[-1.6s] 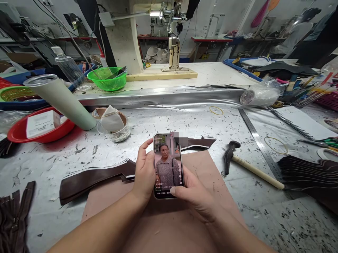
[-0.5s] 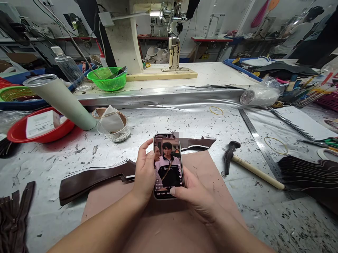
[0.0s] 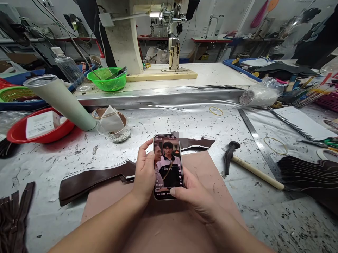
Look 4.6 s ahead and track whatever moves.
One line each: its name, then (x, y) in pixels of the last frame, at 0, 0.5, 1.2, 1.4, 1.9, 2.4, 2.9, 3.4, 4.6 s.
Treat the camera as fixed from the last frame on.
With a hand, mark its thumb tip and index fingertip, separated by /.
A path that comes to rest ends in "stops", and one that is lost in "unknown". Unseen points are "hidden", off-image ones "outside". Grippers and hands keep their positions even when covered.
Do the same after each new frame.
right hand: (167, 190)/(164, 166) (167, 191)/(164, 166) (166, 192)/(164, 166) (167, 191)/(164, 166) (167, 190)/(164, 166) (167, 191)/(164, 167) (172, 193)/(164, 167) (171, 193)/(163, 162) (175, 194)/(163, 164)

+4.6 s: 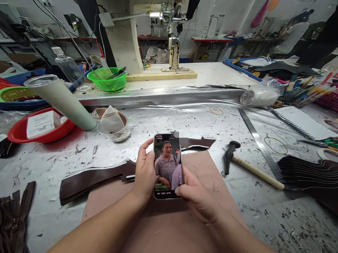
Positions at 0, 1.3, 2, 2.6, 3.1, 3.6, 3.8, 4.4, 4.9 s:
right hand: (176, 193)/(163, 163) (175, 193)/(164, 164) (174, 178)/(165, 162) (171, 187)/(165, 166) (173, 192)/(165, 167) (174, 193)/(164, 166) (179, 192)/(166, 167) (169, 191)/(164, 165) (178, 193)/(166, 167)

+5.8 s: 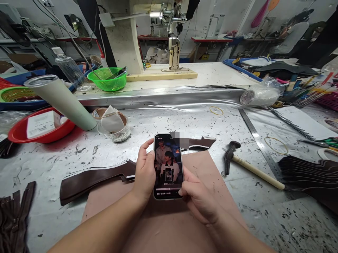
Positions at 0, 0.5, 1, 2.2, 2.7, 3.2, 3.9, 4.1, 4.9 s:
right hand: (180, 194)/(165, 167) (176, 192)/(164, 162) (177, 167)/(167, 158) (169, 190)/(164, 164) (167, 190)/(163, 165) (167, 191)/(164, 165) (170, 193)/(164, 165) (175, 194)/(163, 165) (177, 194)/(164, 162)

